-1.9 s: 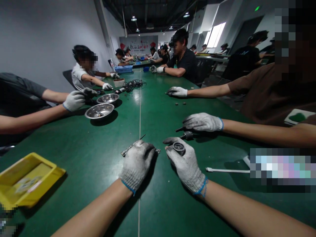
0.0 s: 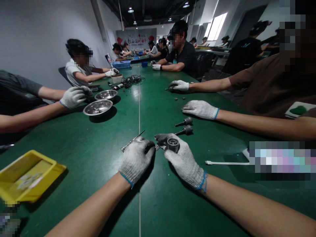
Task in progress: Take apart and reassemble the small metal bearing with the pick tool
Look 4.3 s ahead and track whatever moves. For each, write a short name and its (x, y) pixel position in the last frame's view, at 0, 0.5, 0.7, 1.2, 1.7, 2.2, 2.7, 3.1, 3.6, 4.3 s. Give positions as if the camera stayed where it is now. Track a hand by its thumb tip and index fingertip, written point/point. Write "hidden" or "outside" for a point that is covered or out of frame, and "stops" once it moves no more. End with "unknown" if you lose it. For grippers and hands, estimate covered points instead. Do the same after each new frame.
metal bearing housing with shaft: (173, 144) (172, 144) (173, 145) (173, 145) (172, 145) (175, 144) (175, 146) (173, 151) (174, 145) (172, 152)
left hand: (152, 146)/(154, 147) (149, 147)/(152, 150) (150, 147)/(152, 151) (150, 147)/(152, 150) (151, 147)/(152, 149) (155, 149)/(154, 152) (155, 153)/(153, 156) (152, 146)/(154, 145) (149, 147)/(151, 149) (166, 156)/(168, 159)
right hand: (165, 151)/(156, 139) (164, 150)/(157, 140) (163, 150)/(157, 140) (163, 150)/(157, 140) (163, 150)/(156, 141) (164, 147)/(161, 142) (161, 147)/(161, 146) (159, 148)/(158, 145) (161, 145)/(161, 142) (155, 150)/(153, 143)

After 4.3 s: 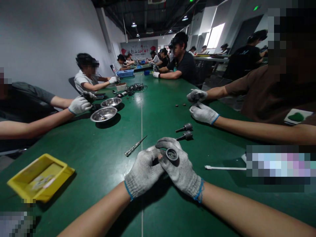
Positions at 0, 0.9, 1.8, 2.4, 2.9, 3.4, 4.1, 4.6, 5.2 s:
metal bearing housing with shaft: (172, 156) (93, 141) stops
metal bearing housing with shaft: (187, 136) (187, 136) (187, 136) (187, 136) (187, 137) (180, 139) (177, 143) (166, 152) (167, 154)
left hand: (167, 160)/(170, 164) (99, 140)/(90, 148) (91, 142)/(85, 144) (139, 141)/(137, 142) (184, 138)/(178, 137) (173, 145)/(173, 149) (149, 151)/(152, 151) (152, 152)/(154, 152) (155, 148)/(158, 149)
right hand: (156, 155)/(155, 148) (164, 146)/(161, 141) (170, 141)/(165, 146) (189, 137)/(181, 138) (195, 138)/(185, 141) (181, 136)/(178, 133) (171, 144)/(173, 134) (164, 155)/(162, 148) (164, 157)/(161, 150)

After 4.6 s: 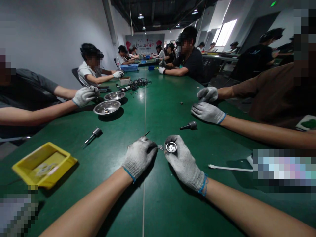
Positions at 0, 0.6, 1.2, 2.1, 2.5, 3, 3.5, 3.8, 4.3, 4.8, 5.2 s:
metal bearing housing with shaft: (171, 147) (173, 150) (173, 150) (171, 150) (175, 149) (176, 149) (175, 149) (174, 150) (172, 151) (174, 148) (178, 143)
left hand: (155, 148)/(156, 148) (158, 144)/(161, 144) (169, 150)/(174, 152) (169, 151)/(174, 152) (168, 150)/(174, 150) (170, 151)/(176, 152) (171, 152)/(177, 152) (169, 152)/(176, 152) (168, 151)/(165, 153) (155, 144)/(157, 141) (156, 147)/(156, 151)

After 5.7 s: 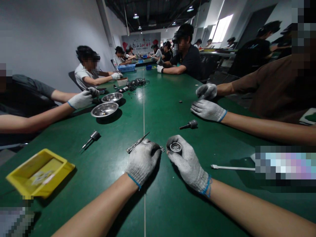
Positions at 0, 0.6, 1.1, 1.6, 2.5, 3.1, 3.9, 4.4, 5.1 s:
metal bearing housing with shaft: (176, 148) (176, 153) (178, 152) (176, 157) (176, 158) (175, 158) (174, 153) (174, 149) (174, 148)
left hand: (158, 149)/(159, 150) (157, 148)/(159, 150) (167, 149)/(171, 149) (173, 156)/(177, 159) (172, 158)/(177, 160) (172, 158)/(176, 162) (151, 143)/(154, 144) (156, 150)/(157, 148) (157, 150)/(158, 149)
right hand: (168, 151)/(168, 148) (168, 156)/(168, 153) (171, 156)/(170, 153) (168, 160)/(166, 157) (167, 160)/(165, 158) (167, 160)/(165, 157) (168, 156)/(167, 150) (164, 151)/(166, 146) (164, 148)/(167, 143)

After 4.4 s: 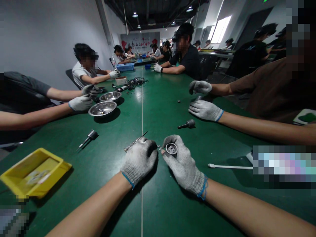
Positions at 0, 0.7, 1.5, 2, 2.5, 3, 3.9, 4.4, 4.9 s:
metal bearing housing with shaft: (171, 149) (172, 147) (172, 145) (172, 148) (174, 163) (177, 166) (172, 161) (171, 155) (173, 152)
right hand: (162, 150)/(164, 146) (162, 147)/(165, 143) (164, 144)/(165, 144) (163, 149)/(164, 146) (160, 160)/(166, 162) (162, 163)/(172, 170) (156, 159)/(168, 158) (158, 155)/(160, 154) (161, 153)/(166, 152)

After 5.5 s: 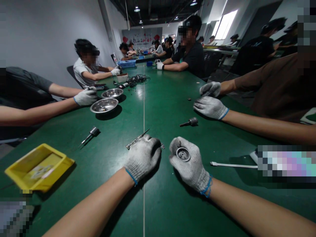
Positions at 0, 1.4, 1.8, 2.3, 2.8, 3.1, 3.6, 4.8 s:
metal bearing housing with shaft: (183, 154) (178, 156) (181, 160) (179, 161) (180, 152) (180, 149) stops
right hand: (171, 154)/(176, 157) (170, 159)/(173, 156) (166, 154)/(173, 159) (164, 157)/(173, 162) (164, 151)/(162, 148) (164, 146)/(162, 146) (164, 146)/(164, 149) (163, 145)/(163, 149)

